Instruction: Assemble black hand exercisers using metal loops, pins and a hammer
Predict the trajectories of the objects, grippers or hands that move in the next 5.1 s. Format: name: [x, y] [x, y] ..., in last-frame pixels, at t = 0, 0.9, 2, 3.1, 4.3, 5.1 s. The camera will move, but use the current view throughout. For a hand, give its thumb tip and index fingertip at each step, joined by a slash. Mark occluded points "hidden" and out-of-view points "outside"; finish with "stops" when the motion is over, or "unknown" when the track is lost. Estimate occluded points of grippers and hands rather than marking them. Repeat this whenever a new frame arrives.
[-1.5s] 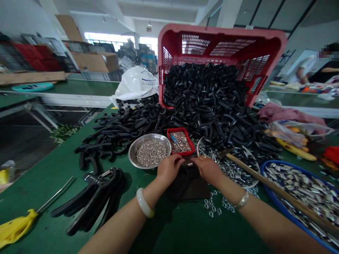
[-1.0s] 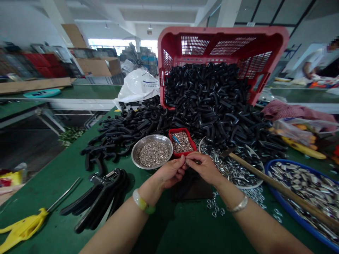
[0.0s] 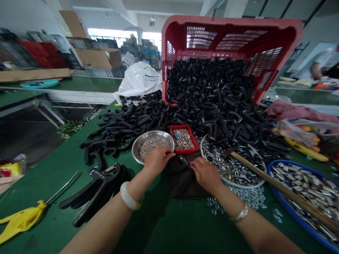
wooden-handled hammer: [283, 189] [283, 189] [283, 189] [268, 185] [253, 179] [226, 192]
left hand: [174, 153]/[172, 154] [190, 163]/[194, 150] [193, 170]/[206, 164] [194, 187]/[195, 167] [185, 182]/[191, 163] [184, 180]/[184, 160]
right hand: [193, 166]/[191, 166] [196, 168]/[193, 168] [199, 175]/[195, 171] [275, 202]/[265, 186] [269, 207]/[263, 178] [249, 211]/[235, 185]

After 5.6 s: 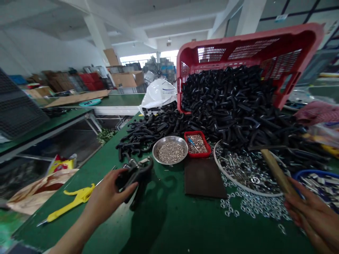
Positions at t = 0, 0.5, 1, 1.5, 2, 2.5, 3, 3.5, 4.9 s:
wooden-handled hammer: [289, 189] [285, 174] [291, 183] [296, 191] stops
black hand exerciser: [132, 177] [140, 174] stops
black plastic handle: hidden hidden [244, 148] [222, 172] [230, 184] [238, 197] [229, 182] [221, 185] [206, 178]
silver metal sleeve: hidden hidden hidden hidden hidden [300, 198] [262, 187] [237, 180] [224, 172]
right hand: [286, 190]/[287, 180] [274, 170]/[269, 163] [237, 152]/[236, 148] outside unknown

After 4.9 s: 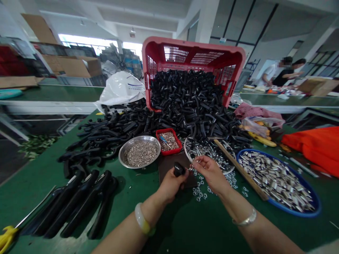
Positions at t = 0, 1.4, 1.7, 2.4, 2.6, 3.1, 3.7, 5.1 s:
black plastic handle: [179, 173] [204, 188] [202, 184] [199, 175] [194, 173] [185, 177] [186, 181] [177, 174]
silver metal sleeve: hidden hidden hidden [227, 177] [218, 173] [205, 169] [199, 167] hidden
left hand: [191, 173]/[187, 172] [200, 190]/[203, 187] [199, 183]/[201, 182] [203, 179]/[203, 177] [203, 171]/[202, 170] [194, 169]/[191, 167] [193, 173]/[191, 171] [178, 158]/[181, 165]
right hand: [193, 163]/[195, 162] [270, 158]/[273, 166] unknown

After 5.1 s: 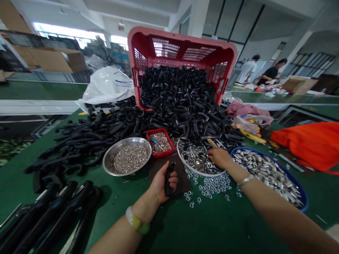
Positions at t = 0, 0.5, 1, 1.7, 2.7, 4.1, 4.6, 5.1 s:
black plastic handle: [169, 179] [173, 179] [170, 178] [166, 177] [159, 177] [162, 173] [163, 174] [166, 171]
silver metal sleeve: hidden [180, 163] [174, 164] [165, 163] [158, 156] [161, 163] [161, 161] [165, 159]
left hand: [169, 161]/[173, 169] [175, 163]/[181, 168] [170, 163]/[174, 166] [168, 161]/[171, 165] [155, 159]/[166, 168] [165, 159]/[165, 165] [165, 158]/[164, 164] [174, 168]/[168, 165]
right hand: [210, 155]/[208, 156] [184, 161]/[177, 159] [177, 166]/[171, 163] [197, 143]/[193, 144] [166, 177]/[160, 167] [172, 156]/[173, 168] [169, 164]/[172, 169] [174, 160]/[175, 178]

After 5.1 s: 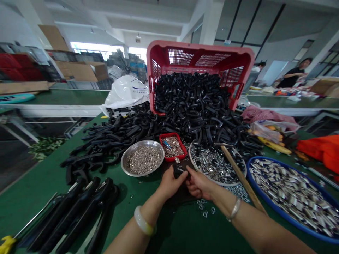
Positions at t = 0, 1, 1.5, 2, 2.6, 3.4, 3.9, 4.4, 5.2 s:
wooden-handled hammer: [243, 180] [244, 180] [244, 180] [246, 180] [236, 189] [232, 193] [219, 187] [236, 188] [243, 181]
silver metal sleeve: [178, 164] [188, 172] [188, 172] [188, 172] [188, 172] [189, 172] [188, 172] [188, 172] [190, 161]
small metal pin: hidden hidden hidden [174, 145] [183, 167] hidden hidden hidden hidden
left hand: [188, 173]/[181, 170] [175, 154]/[172, 153] [176, 150]/[174, 151] [174, 146]/[172, 147] [184, 166]/[180, 166] [186, 173]/[183, 167] [184, 182]/[178, 167] [185, 185]/[177, 169] [130, 142]/[129, 140]
right hand: [187, 166]/[188, 184] [232, 167]/[237, 168] [234, 170]/[238, 173] [239, 172]/[239, 171] [233, 189]/[233, 184] [231, 193]/[225, 178] [220, 194]/[209, 175] [230, 184]/[226, 168] [185, 158]/[186, 163]

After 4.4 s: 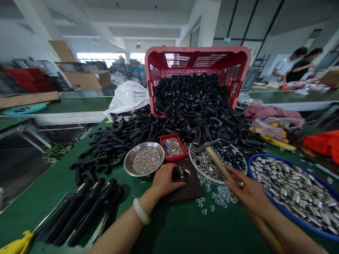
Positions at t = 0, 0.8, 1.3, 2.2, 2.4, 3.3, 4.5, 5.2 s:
wooden-handled hammer: [235, 185] [242, 177] stops
black plastic handle: [177, 174] [179, 172] [179, 174] [183, 195] [189, 207] [195, 196] [178, 182] [177, 183]
black forked plastic handle: hidden [128, 141] [117, 138] [169, 168] [169, 176] [179, 187] [178, 169] [175, 172]
silver metal sleeve: [187, 171] [188, 160] [187, 161] [192, 169] [191, 175] hidden [187, 176] [187, 177]
left hand: [184, 183]/[176, 167] [131, 144]/[130, 141] [122, 136]/[118, 129] [179, 172]/[185, 173] [174, 181]/[185, 195] [186, 171]/[190, 174] [186, 195]/[183, 167] [174, 154]/[174, 150]
right hand: [226, 181]/[223, 165] [183, 157]/[184, 161] [182, 160]/[183, 164] [187, 174]/[187, 172] [182, 185]/[182, 181] [190, 179]/[190, 180] unknown

